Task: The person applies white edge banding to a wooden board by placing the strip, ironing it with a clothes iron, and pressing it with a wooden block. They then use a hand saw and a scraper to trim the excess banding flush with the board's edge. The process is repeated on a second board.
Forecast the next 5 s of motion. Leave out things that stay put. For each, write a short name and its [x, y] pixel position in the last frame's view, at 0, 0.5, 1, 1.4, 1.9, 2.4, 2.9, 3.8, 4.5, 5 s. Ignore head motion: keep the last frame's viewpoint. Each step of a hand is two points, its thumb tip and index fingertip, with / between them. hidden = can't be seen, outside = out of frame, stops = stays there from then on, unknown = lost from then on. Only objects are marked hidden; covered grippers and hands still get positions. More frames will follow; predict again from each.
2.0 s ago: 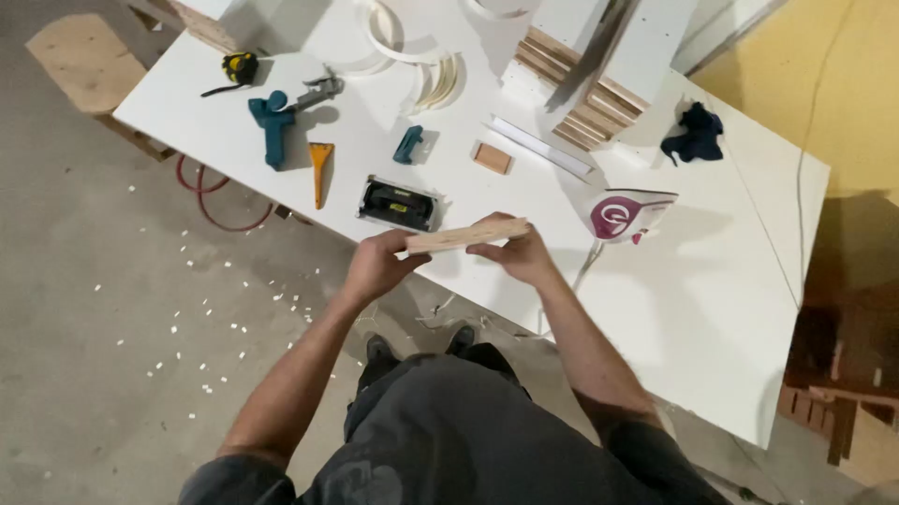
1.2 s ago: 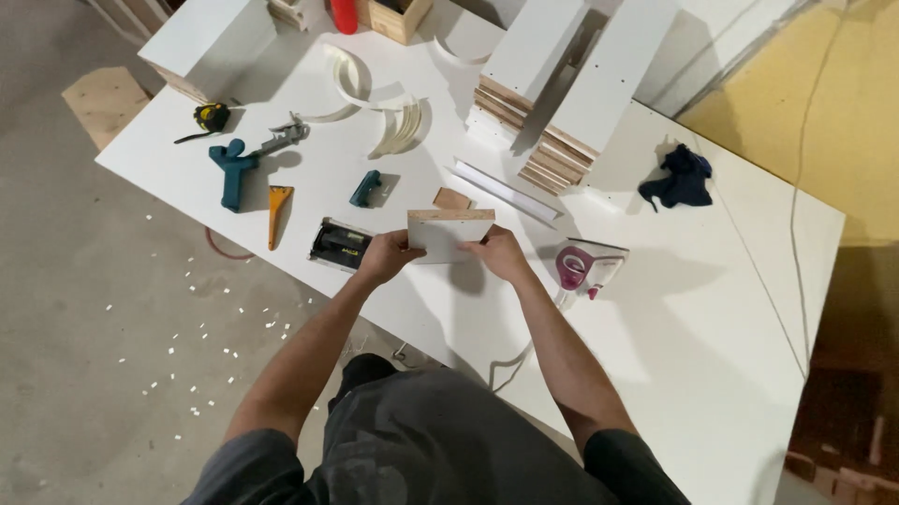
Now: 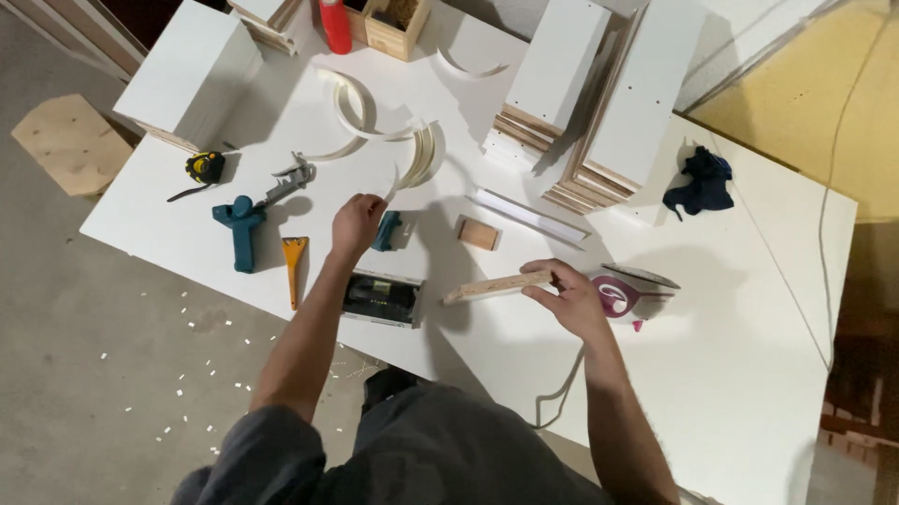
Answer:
small white laminated board: [497, 288] [504, 306] [515, 313] [514, 310] [509, 306] [509, 290] [503, 298] stops
white edge banding strip: [392, 187] [512, 297] [519, 296] [515, 295] [506, 302] [506, 285] hidden hidden hidden hidden
long folded white paper: [530, 217] [530, 217] [530, 217] [530, 217] [530, 217] [537, 221] [550, 264] [535, 275] [508, 276] [497, 280]
left hand: [384, 203]/[380, 205] [468, 296]/[466, 306] [471, 301]/[464, 278] [471, 309]/[476, 303] [455, 275]/[463, 275] [495, 212]/[498, 215] [475, 261]/[493, 246] [479, 294]/[484, 293] [476, 292]/[482, 291] [471, 306]/[474, 266]
right hand: [525, 291]/[527, 267] [535, 302]/[538, 274] [553, 298]/[554, 286] [551, 299]/[553, 289] [550, 304]/[551, 296] [550, 287]/[550, 279] [546, 280]/[547, 269] [540, 282]/[543, 266] [540, 286]/[535, 279] [538, 285]/[544, 285]

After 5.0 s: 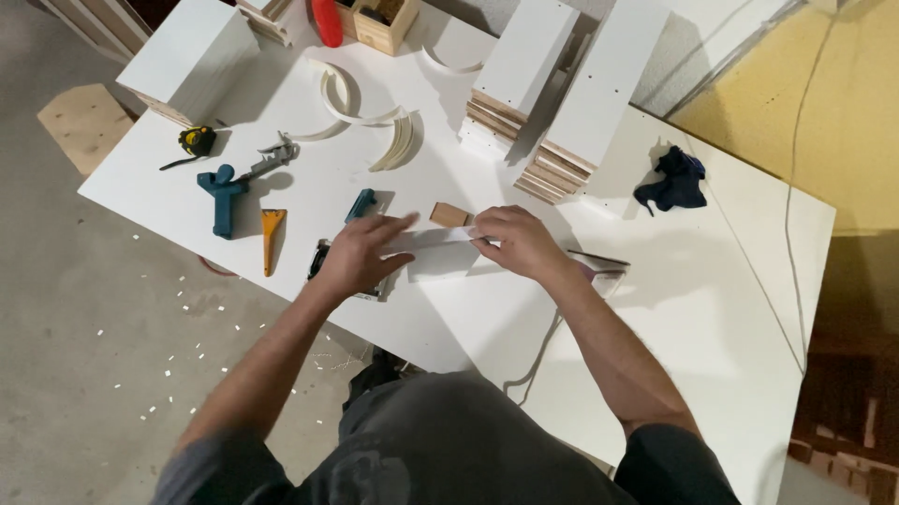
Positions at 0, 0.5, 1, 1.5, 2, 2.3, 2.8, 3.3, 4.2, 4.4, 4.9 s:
long folded white paper: [440, 238] [436, 240] [449, 241] [452, 240] [446, 244] [436, 245] [388, 250] [379, 254] [376, 253] [388, 250] [418, 245]
purple and white clothes iron: [601, 274] [601, 274] [601, 274] [592, 272] [556, 242] [517, 236] [449, 234] [429, 233] [422, 232] [399, 235] [497, 229]
left hand: [410, 258]/[412, 217] [436, 258]/[428, 234] [432, 253]/[425, 241] [435, 254]/[427, 240] [437, 255]/[429, 241] [438, 257]/[430, 241] [440, 254]/[432, 228] [438, 251]/[425, 217] [436, 252]/[428, 224] [436, 253]/[429, 225] [440, 257]/[433, 237]
right hand: [475, 242]/[480, 242] [476, 243]/[484, 245] [612, 285]/[629, 281] [576, 295]/[588, 291] [567, 249]/[598, 236] [505, 232]/[541, 217] [435, 233]/[475, 213] [411, 235]/[453, 210] [404, 234]/[441, 211] [381, 238]/[417, 214] [486, 226]/[518, 205]

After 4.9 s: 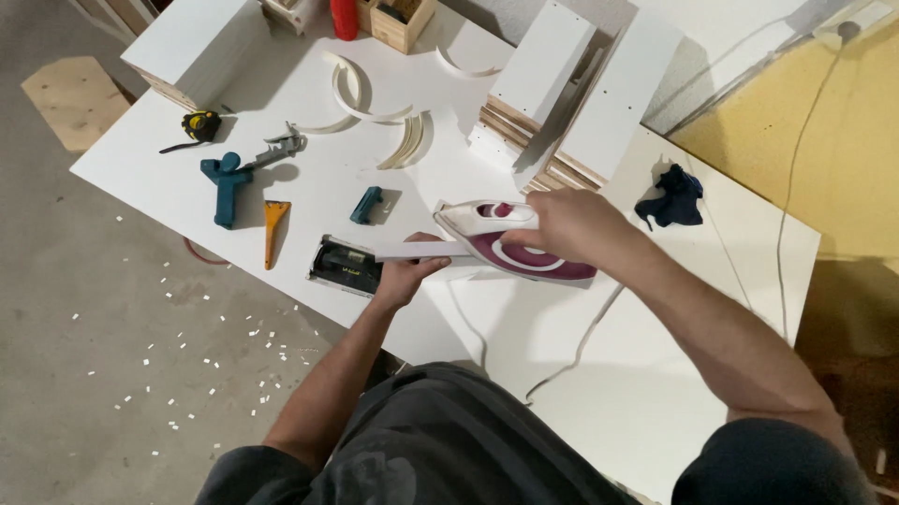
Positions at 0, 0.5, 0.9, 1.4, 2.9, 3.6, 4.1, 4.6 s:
small white laminated board: [449, 267] [452, 268] [454, 269] [457, 270] [457, 264] [458, 276] [388, 330] [457, 285]
white edge banding strip: hidden hidden hidden hidden hidden [459, 266] [387, 326] [458, 282]
long folded white paper: [428, 250] [395, 252] [413, 252] [435, 251] [469, 247] [483, 187] stops
purple and white clothes iron: [515, 240] [466, 243] [425, 242] [522, 246] [576, 287] stops
small wooden block: [455, 220] [455, 220] [455, 220] [455, 220] [455, 220] [455, 220] [450, 217] [532, 233]
left hand: [450, 263]/[443, 242] [449, 260]/[440, 233] [449, 262]/[441, 232] [448, 263]/[443, 245] [443, 261]/[438, 244] [456, 282]/[445, 266] [387, 342]/[381, 325] [451, 295]/[446, 278]
right hand: [506, 236]/[536, 218] [447, 248]/[483, 226] [403, 249]/[441, 225] [516, 246]/[546, 227] [540, 319]/[548, 327] [528, 230]/[523, 234] [440, 237]/[457, 208] [524, 254]/[533, 220]

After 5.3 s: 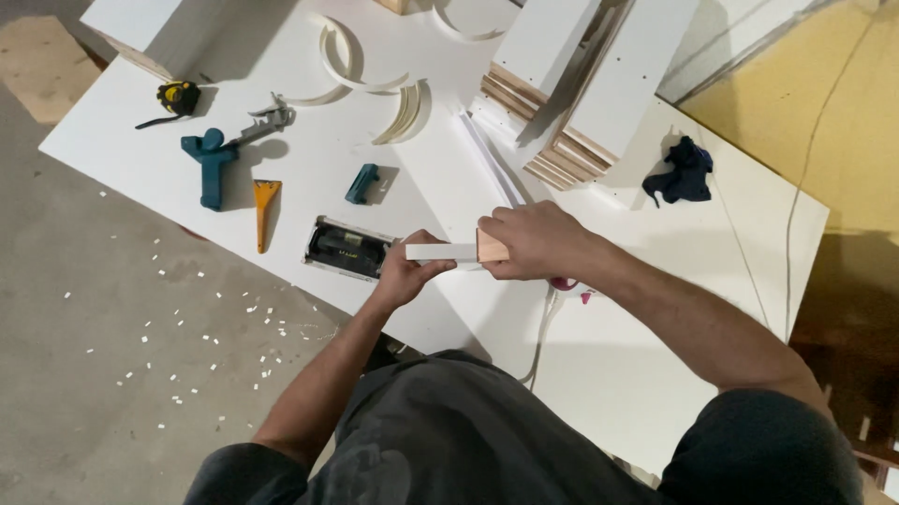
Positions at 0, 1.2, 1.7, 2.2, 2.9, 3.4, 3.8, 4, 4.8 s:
small white laminated board: [457, 257] [463, 258] [423, 259] [446, 258] [458, 260] stops
white edge banding strip: [452, 252] [458, 251] [418, 254] [442, 254] [456, 252] [457, 263] [457, 264] [453, 260] hidden
small wooden block: [492, 245] [521, 252] [438, 258] [481, 256] [484, 239] [486, 232] stops
large teal end cutter with handle: [209, 163] [209, 163] [209, 163] [209, 163] [209, 163] [209, 163] [209, 156] [230, 133] [510, 218]
left hand: [452, 266]/[446, 253] [452, 266]/[447, 253] [447, 266]/[439, 255] [452, 270]/[445, 255] [452, 268]/[445, 252] [386, 269]/[389, 225] [230, 178]/[207, 181] [246, 148]/[231, 147] [494, 238]/[469, 216]
right hand: [490, 266]/[482, 228] [520, 272]/[516, 232] [442, 274]/[437, 237] [485, 273]/[481, 236] [482, 248]/[487, 234] [470, 283]/[475, 260] [472, 273]/[477, 253] stops

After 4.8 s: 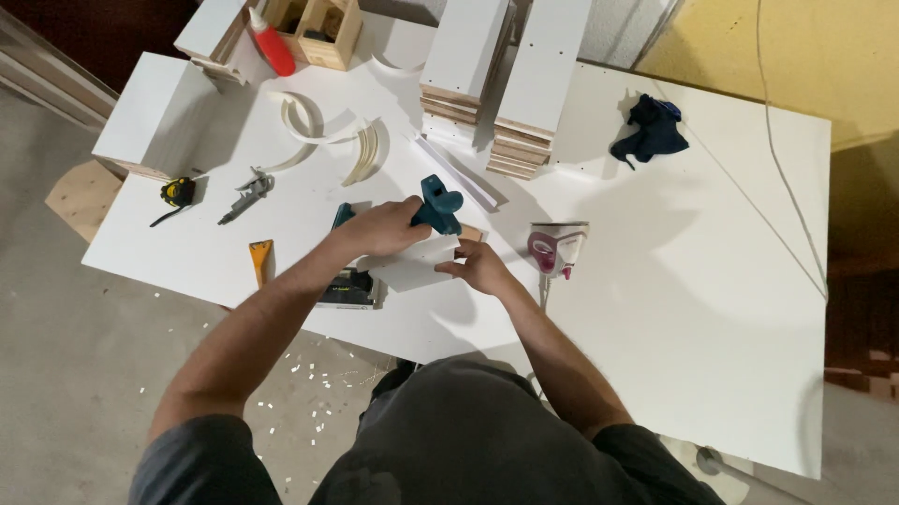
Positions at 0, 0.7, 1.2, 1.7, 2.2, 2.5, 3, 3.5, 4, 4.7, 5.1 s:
small white laminated board: [419, 265] [421, 281] [421, 287] [420, 281] [423, 265] [440, 260] [425, 307] [417, 271] [395, 257] stops
large teal end cutter with handle: [437, 208] [450, 235] [450, 234] [454, 238] [332, 285] [384, 272] [390, 266] [466, 280] [369, 303] [350, 295] [351, 276]
left hand: [435, 231]/[416, 219] [436, 260]/[432, 235] [436, 256]/[435, 231] [452, 272]/[437, 225] [442, 261]/[420, 236] [434, 274]/[421, 249] [427, 296]/[413, 271] [414, 288]/[400, 247] [389, 275]/[382, 261] [377, 266]/[375, 262] [384, 271]/[378, 260]
right hand: [438, 270]/[439, 255] [440, 271]/[452, 268] [459, 261]/[455, 239] [452, 265]/[452, 261] [437, 262]/[444, 250] [439, 268]/[448, 253] [410, 324]/[403, 299] [466, 324]/[455, 286] [404, 307]/[403, 282] [382, 298]/[393, 283] [384, 283]/[387, 267]

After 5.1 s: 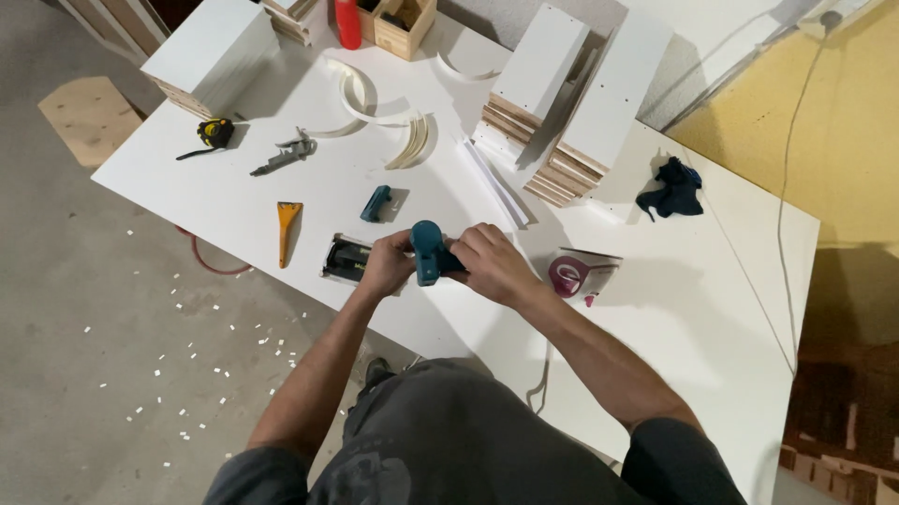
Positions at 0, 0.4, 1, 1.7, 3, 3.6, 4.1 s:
small white laminated board: [449, 250] [444, 272] [454, 277] [451, 275] [463, 344] [439, 328] [433, 316]
large teal end cutter with handle: [433, 252] [433, 240] [432, 242] [424, 246] [328, 162] stops
left hand: [430, 258]/[427, 246] [436, 260]/[432, 247] [437, 220]/[421, 238] [429, 241]/[412, 243] [329, 184]/[306, 146] [351, 264]/[359, 249] [361, 190]/[377, 202]
right hand: [445, 268]/[455, 253] [442, 254]/[460, 236] [450, 264]/[456, 240] [445, 257]/[454, 233] [494, 387]/[495, 398] [430, 378]/[431, 384] [416, 389]/[409, 390]

